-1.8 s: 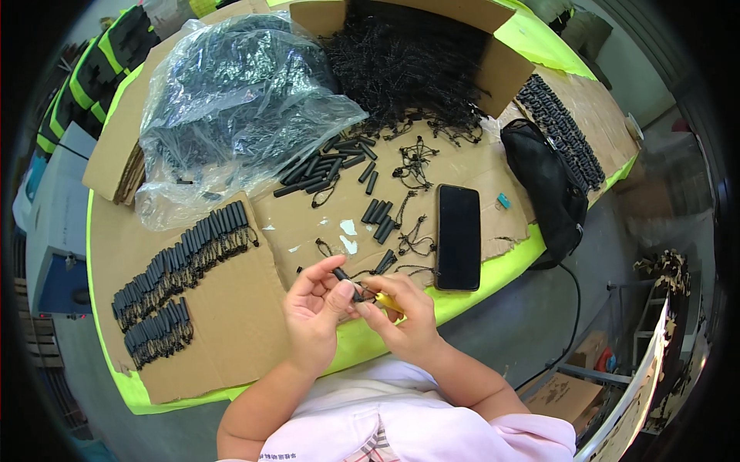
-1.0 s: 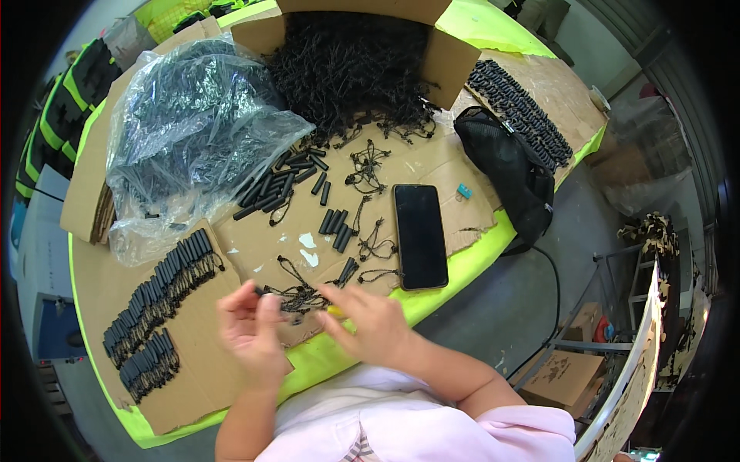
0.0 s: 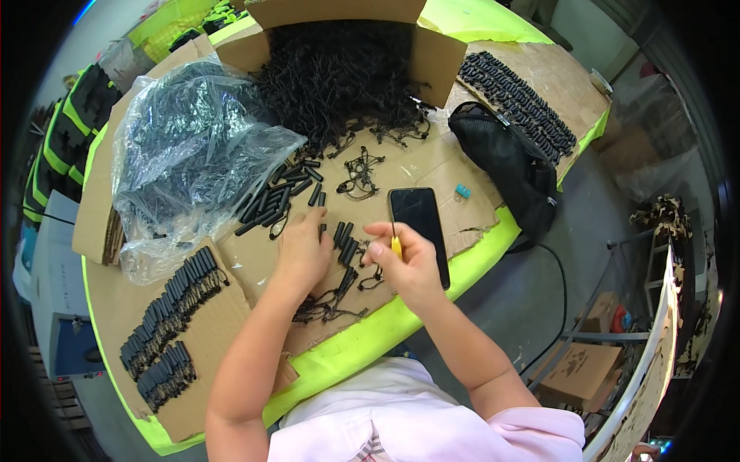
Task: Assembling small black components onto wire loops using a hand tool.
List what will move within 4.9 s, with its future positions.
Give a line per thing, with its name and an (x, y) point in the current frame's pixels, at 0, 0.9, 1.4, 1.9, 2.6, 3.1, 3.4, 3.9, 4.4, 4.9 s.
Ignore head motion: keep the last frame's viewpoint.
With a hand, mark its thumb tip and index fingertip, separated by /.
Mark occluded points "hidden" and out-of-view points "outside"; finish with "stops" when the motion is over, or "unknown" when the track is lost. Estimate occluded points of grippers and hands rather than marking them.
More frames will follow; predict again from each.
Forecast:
yellow-handled awl: (395, 244) (375, 311) (371, 306) hidden hidden (394, 182) (378, 283) (370, 314) (364, 318) (362, 295)
small black tube: (323, 229) (333, 290) (329, 283) (316, 280) (229, 325) (188, 345) stops
small black tube: (339, 233) (339, 233) (339, 233) (339, 233) (339, 233) (335, 231) (323, 271) (316, 298) (317, 295) (307, 287)
black cord loop: (371, 275) (349, 307) (343, 304) (336, 297) (238, 346) (196, 364) stops
black cord loop: hidden hidden hidden hidden (359, 170) (370, 172) (342, 287) (345, 331) (331, 308) (328, 306)
left hand: (324, 232)/(322, 215) (327, 282)/(321, 266) (327, 276)/(322, 260) (323, 279)/(306, 272) (216, 307)/(207, 300) (334, 239)/(331, 222) (321, 268)/(321, 250) (314, 297)/(310, 273) (320, 295)/(313, 271) (314, 288)/(301, 276)
right hand: (372, 245)/(368, 229) (351, 308)/(354, 288) (359, 303)/(355, 277) (356, 304)/(347, 277) (373, 184)/(366, 170) (370, 181)/(372, 173) (348, 290)/(351, 279) (340, 324)/(346, 325) (335, 312)/(336, 304) (355, 312)/(340, 290)

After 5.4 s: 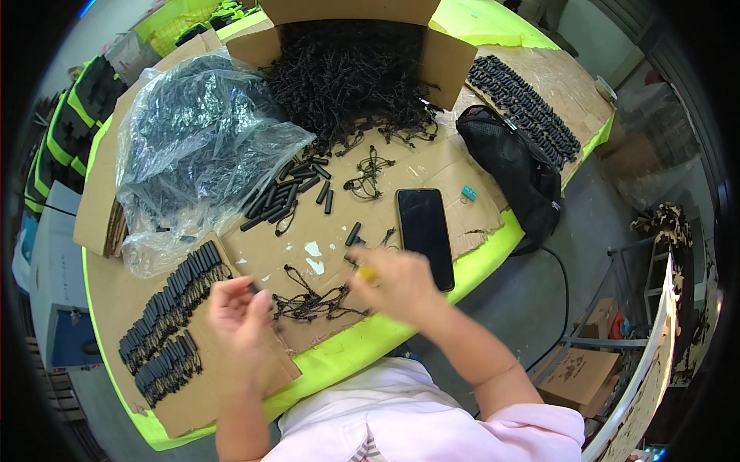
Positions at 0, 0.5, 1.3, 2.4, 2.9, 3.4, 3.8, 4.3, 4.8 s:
yellow-handled awl: (365, 274) (399, 172) (390, 303) hidden (361, 311) (367, 301) (389, 256) (376, 240) (402, 265)
small black tube: (254, 289) (225, 314) (190, 345) (190, 345) (190, 345) hidden hidden hidden hidden
small black tube: (353, 233) (353, 233) (331, 268) (318, 284) (240, 320) (187, 333) (191, 346) stops
small black tube: hidden hidden (341, 255) (341, 255) (341, 255) (341, 255) (341, 255) (330, 246) (308, 303)
black cord loop: hidden (383, 163) (363, 285) (338, 308) (259, 347) (221, 360) (198, 367) stops
black cord loop: hidden hidden (377, 251) (377, 251) (377, 251) (377, 251) (377, 251) (366, 247) (373, 280)
left hand: (263, 298)/(250, 288) (252, 289)/(243, 283) (333, 256)/(329, 246) (318, 284)/(305, 270) (249, 323)/(234, 311) (192, 343)/(185, 327) (292, 290)/(284, 279) (325, 252)/(325, 242) (315, 308)/(309, 295)
right hand: (351, 274)/(354, 250) (392, 173)/(395, 170) (364, 290)/(368, 284) (363, 309)/(349, 285) (351, 316)/(346, 290) (362, 303)/(359, 280) (389, 259)/(384, 242) (385, 240)/(381, 232) (382, 268)/(364, 260)

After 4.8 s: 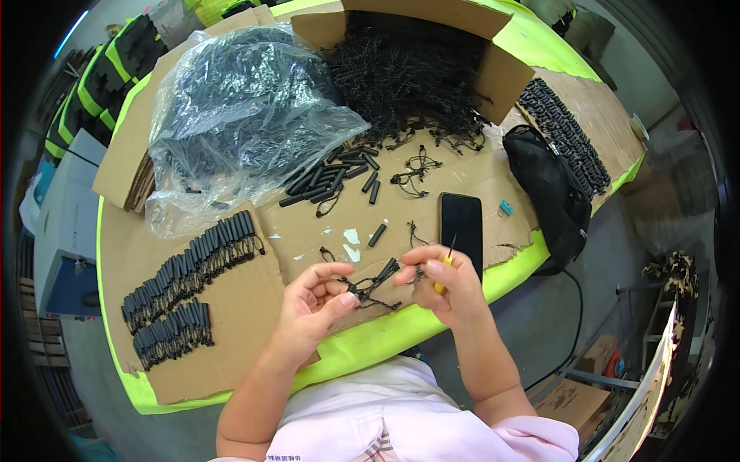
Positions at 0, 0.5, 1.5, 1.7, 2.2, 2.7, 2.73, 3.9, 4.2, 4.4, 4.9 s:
yellow-handled awl: (445, 264) (393, 338) hidden hidden hidden (299, 235) (301, 239) (387, 100) (375, 123) (395, 154) (413, 172)
small black tube: (349, 288) (347, 293) (337, 284) (334, 290) (207, 317) hidden hidden hidden hidden hidden (212, 329)
black cord loop: (417, 275) (381, 300) (357, 305) (353, 306) (223, 343) hidden hidden hidden hidden hidden hidden
small bunch of black cord loops: hidden hidden hidden hidden (316, 289) (291, 257) stops
handful of black tubes: (327, 177) (327, 177) (327, 177) (327, 177) (327, 177) (327, 177) (327, 177) (347, 165) (350, 171) (351, 176) (358, 178)
large tangle of black cord loops: hidden hidden hidden hidden hidden (389, 115) (389, 115) (402, 94) (398, 126) (408, 145) (396, 168)
left hand: (353, 293)/(347, 280) (336, 288)/(337, 272) (334, 281)/(324, 266) (341, 294)/(321, 278) (219, 322)/(210, 314) (231, 310)/(220, 299) (239, 308)/(228, 296) (349, 181)/(331, 153) (357, 201)/(341, 169) (354, 200)/(337, 171) (359, 180)/(340, 151)
right hand: (426, 264)/(409, 254) (378, 310)/(376, 298) (381, 313)/(366, 288) (371, 310)/(356, 286) (333, 304)/(331, 286) (292, 237)/(296, 222) (291, 237)/(295, 221) (383, 108)/(388, 83) (382, 131)/(381, 116) (398, 160)/(396, 141) (404, 182)/(406, 155)

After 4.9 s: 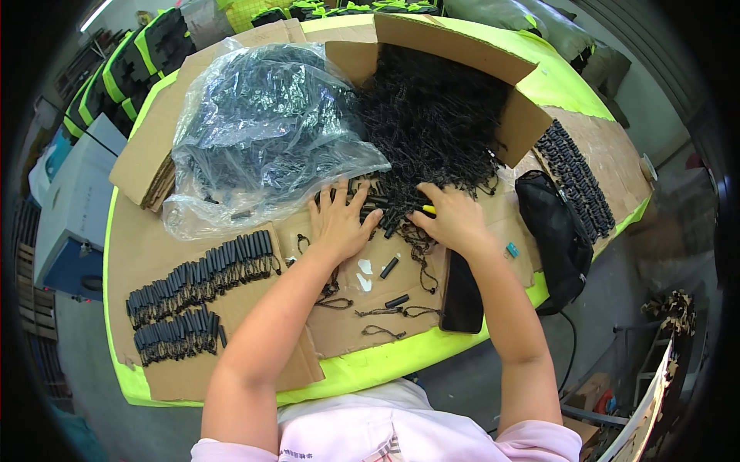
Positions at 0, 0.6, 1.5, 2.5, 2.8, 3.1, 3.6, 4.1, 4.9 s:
yellow-handled awl: (429, 209) (445, 254) (460, 261) (382, 378) (387, 362) (388, 346) (384, 342) (379, 338) (390, 338)
small black tube: hidden hidden (355, 244) (337, 341) (339, 338) (340, 333) (324, 324) (238, 306) (223, 313)
black cord loop: hidden hidden (426, 274) (366, 346) (358, 348) (359, 346) (346, 339) (292, 339) (228, 334)
handful of black tubes: (377, 210) (383, 248) (373, 263) stops
large tangle of black cord loops: (414, 204) (419, 217) (419, 224) stops
left hand: (377, 212)/(362, 181) (378, 266)/(374, 235) (348, 249)/(349, 243) (344, 344)/(330, 321) (348, 346)/(338, 313) (343, 337)/(342, 306) (340, 331)/(320, 313) (248, 316)/(238, 303) (212, 333)/(206, 325)
right hand: (420, 218)/(424, 193) (434, 252)/(435, 231) (424, 247)/(421, 242) (374, 349)/(372, 342) (364, 351)/(363, 341) (362, 351)/(360, 332) (374, 347)/(359, 327) (374, 345)/(373, 325) (383, 342)/(383, 325)

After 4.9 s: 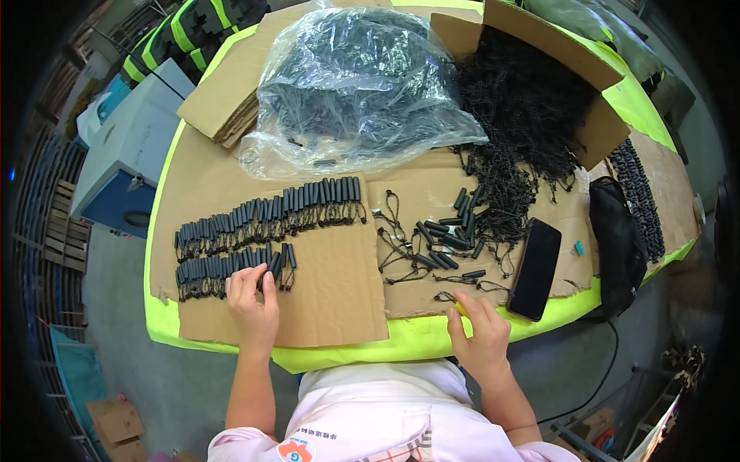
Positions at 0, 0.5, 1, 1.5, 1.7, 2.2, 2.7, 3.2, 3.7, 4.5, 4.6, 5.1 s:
yellow-handled awl: (460, 308) (454, 307) (456, 305) (497, 268) (492, 263) (522, 274) (464, 331) (463, 323) (460, 329) (454, 324) (454, 324) (463, 297)
small black tube: hidden hidden hidden (435, 226) (434, 218) (443, 256) (425, 282) (430, 288) (429, 287) (426, 284) (427, 284) (414, 270)
black cord loop: hidden hidden hidden hidden (489, 248) (498, 263) (441, 301) (437, 307) (438, 304) (433, 302) (433, 302) (423, 300)
left hand: (268, 277)/(263, 267) (273, 282)/(270, 275) (300, 283)/(292, 246) (414, 238)/(425, 230) (413, 237)/(426, 229) (442, 267)/(447, 244) (420, 282)/(418, 264) (431, 291)/(435, 263) (428, 287)/(428, 262) (428, 287)/(426, 260) (429, 289)/(426, 261) (413, 275)/(406, 254)
right hand: (451, 312)/(457, 293) (447, 311)/(452, 292) (449, 309)/(455, 293) (492, 268)/(495, 252) (488, 260)/(491, 246) (504, 260)/(501, 248) (443, 308)/(444, 297) (433, 313)/(432, 314) (430, 311)/(432, 309) (429, 307)/(427, 302) (430, 305)/(427, 299) (440, 314)/(437, 288)

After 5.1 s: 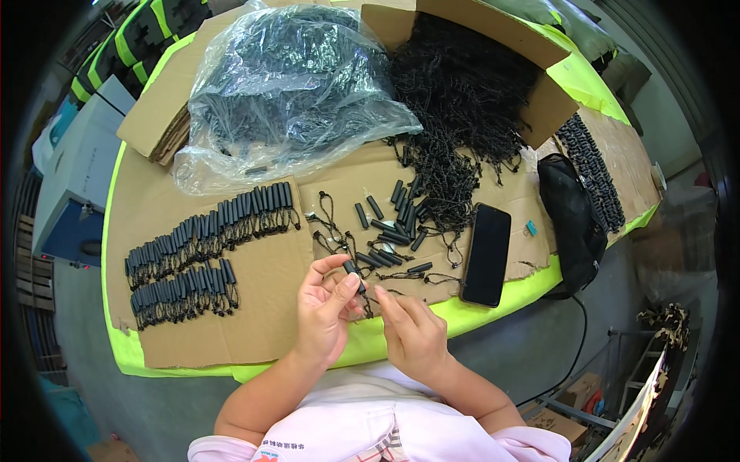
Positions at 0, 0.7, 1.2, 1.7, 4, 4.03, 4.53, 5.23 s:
yellow-handled awl: (410, 294) (417, 254) (461, 233) (426, 314) (510, 190) (515, 189) (434, 315) (423, 309)
small black tube: (353, 273) (273, 273) (230, 272) (230, 272) hidden hidden hidden hidden
small black tube: (362, 216) (362, 216) (355, 210) (389, 265) (239, 269) stops
small black tube: (375, 207) (375, 207) (375, 207) (375, 207) (391, 224) (392, 224) (390, 269) (386, 277)
black cord loop: (367, 303) (281, 300) (235, 296) (235, 296) hidden hidden hidden hidden
black cord loop: hidden hidden (430, 205) (398, 280) (239, 295) stops
black cord loop: hidden hidden hidden hidden (484, 180) (487, 184) (403, 291) (394, 298)
left hand: (353, 278)/(345, 256) (240, 278)/(236, 262) (358, 213)/(350, 199) (380, 257)/(376, 244) (384, 231)/(388, 221) (384, 230)/(388, 220) (390, 274)/(391, 253) (389, 287)/(386, 255)
right hand: (389, 314)/(380, 288) (402, 252)/(410, 227) (432, 213)/(437, 199) (396, 290)/(406, 263) (487, 173)/(478, 169) (493, 173)/(484, 167) (404, 301)/(417, 267) (390, 305)/(399, 268)

